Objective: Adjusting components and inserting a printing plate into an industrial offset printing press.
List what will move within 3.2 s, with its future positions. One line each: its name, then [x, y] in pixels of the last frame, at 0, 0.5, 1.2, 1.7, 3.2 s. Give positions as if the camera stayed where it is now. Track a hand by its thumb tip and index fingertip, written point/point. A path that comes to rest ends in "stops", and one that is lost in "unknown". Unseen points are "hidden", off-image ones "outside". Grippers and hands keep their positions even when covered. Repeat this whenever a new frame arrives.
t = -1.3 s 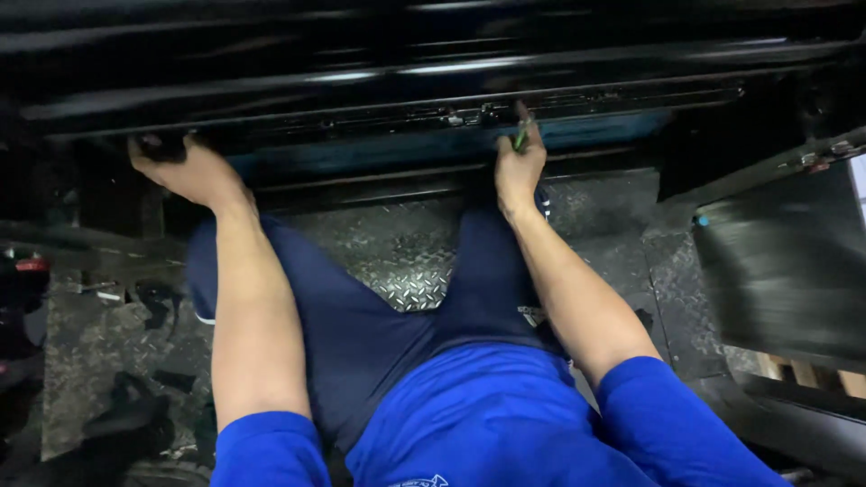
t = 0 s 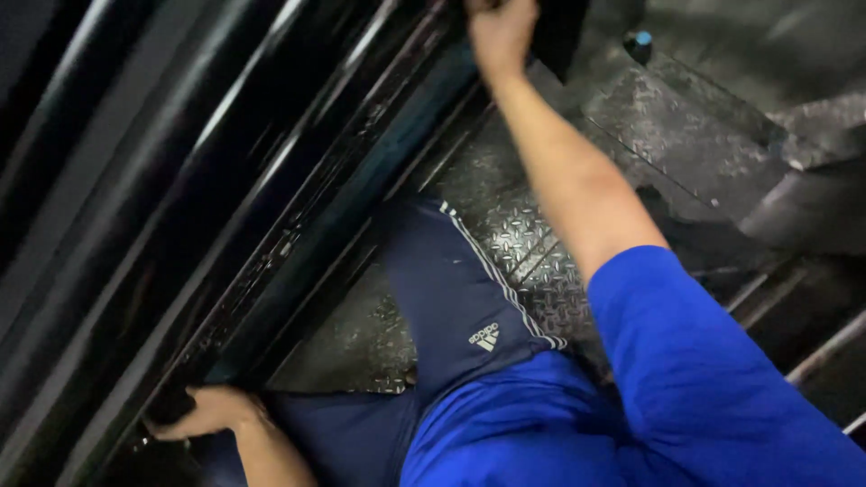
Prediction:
green-handled tool: hidden [445, 25] [601, 255] hidden [676, 224]
black rag: [697, 241] [697, 241] [697, 241] [697, 241] [579, 266]
left hand: [176, 383]/[144, 415] [191, 373]/[156, 391] [222, 352]/[194, 365] [248, 352]/[222, 356] unknown

